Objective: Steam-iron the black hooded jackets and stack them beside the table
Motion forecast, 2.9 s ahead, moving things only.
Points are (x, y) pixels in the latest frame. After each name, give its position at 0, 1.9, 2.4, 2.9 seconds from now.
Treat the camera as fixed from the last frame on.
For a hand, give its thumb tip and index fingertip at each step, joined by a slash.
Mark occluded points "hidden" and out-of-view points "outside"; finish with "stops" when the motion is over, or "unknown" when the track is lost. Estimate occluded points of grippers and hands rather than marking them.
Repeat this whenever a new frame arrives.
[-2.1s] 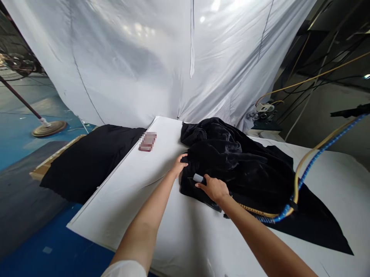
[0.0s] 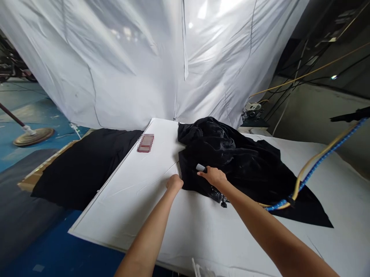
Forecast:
black jacket: (237, 165) (237, 165) (237, 171) (233, 156)
steam iron with hose: (210, 183) (369, 239) (359, 213) hidden
left hand: (183, 181)/(181, 182) (231, 195)/(234, 195) (203, 197)/(209, 188) (205, 163)/(202, 163)
right hand: (199, 172)/(207, 173) (326, 209)/(333, 219) (294, 195)/(293, 192) unknown

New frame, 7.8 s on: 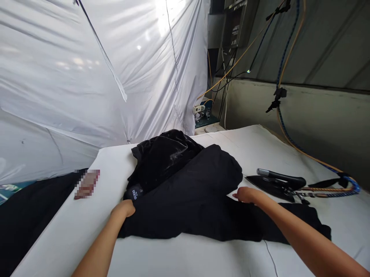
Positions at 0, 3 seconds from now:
black jacket: (185, 192) (177, 172)
left hand: (132, 206)/(135, 201) (148, 170)/(139, 166)
right hand: (230, 191)/(233, 186) (180, 140)/(182, 135)

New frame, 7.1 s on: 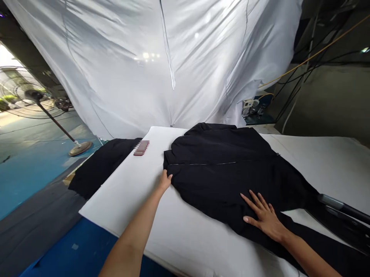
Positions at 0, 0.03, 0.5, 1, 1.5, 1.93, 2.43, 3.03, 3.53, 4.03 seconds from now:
black jacket: (228, 171) (229, 171) (218, 171) (209, 182) (210, 181) (207, 183) (214, 185) (219, 182) (215, 182) (209, 180)
right hand: (245, 215)/(241, 195) (245, 217)/(241, 195) (251, 200)/(238, 188) (238, 198)/(239, 194) (232, 185)/(240, 179) (261, 171)/(263, 176) (276, 170)/(281, 173) (275, 167)/(284, 170) (271, 171)/(272, 172) (274, 172)/(274, 173)

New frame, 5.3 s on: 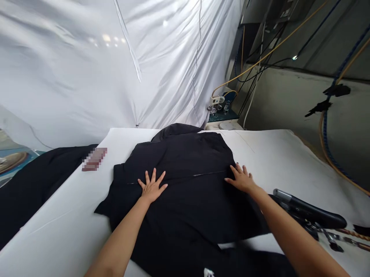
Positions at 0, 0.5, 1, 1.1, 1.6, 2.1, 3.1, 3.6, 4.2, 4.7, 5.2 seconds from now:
steam iron with hose: (301, 218) (306, 217) (210, 179) (195, 179) (226, 159) (205, 164) (106, 193) (105, 164) (132, 160) (196, 147) (168, 136)
left hand: (165, 184)/(163, 172) (188, 189)/(185, 172) (155, 179)/(154, 171) (152, 181)/(151, 172) (152, 182)/(151, 172) (151, 181)/(151, 171) (103, 178)/(105, 175) unknown
right hand: (228, 178)/(232, 168) (280, 196)/(290, 203) (201, 177)/(209, 174) (189, 178)/(197, 173) (219, 150)/(229, 153) (202, 159)/(211, 159) (130, 189)/(143, 181) (121, 163)/(133, 159) (147, 161)/(158, 158) (204, 141)/(214, 145) (170, 137)/(179, 137)

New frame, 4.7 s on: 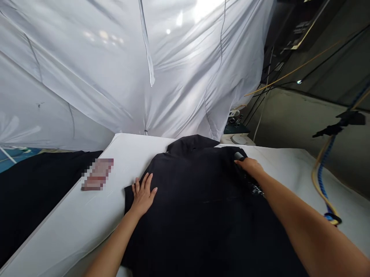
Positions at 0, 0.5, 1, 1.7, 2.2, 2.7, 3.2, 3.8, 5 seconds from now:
steam iron with hose: (246, 173) (203, 158) (258, 167) (265, 233) outside outside outside outside outside
left hand: (154, 187)/(152, 174) (156, 182)/(153, 171) (160, 182)/(154, 171) (192, 224)/(181, 204) (191, 232)/(178, 212) (129, 246)/(122, 232) (120, 239)/(120, 232) (92, 231)/(100, 218) (185, 248)/(182, 226)
right hand: (233, 159)/(241, 163) (194, 152)/(201, 152) (245, 156)/(254, 160) (256, 236)/(253, 221) outside (264, 265)/(267, 255) outside/(176, 253) outside/(162, 251) (334, 247)/(339, 260)

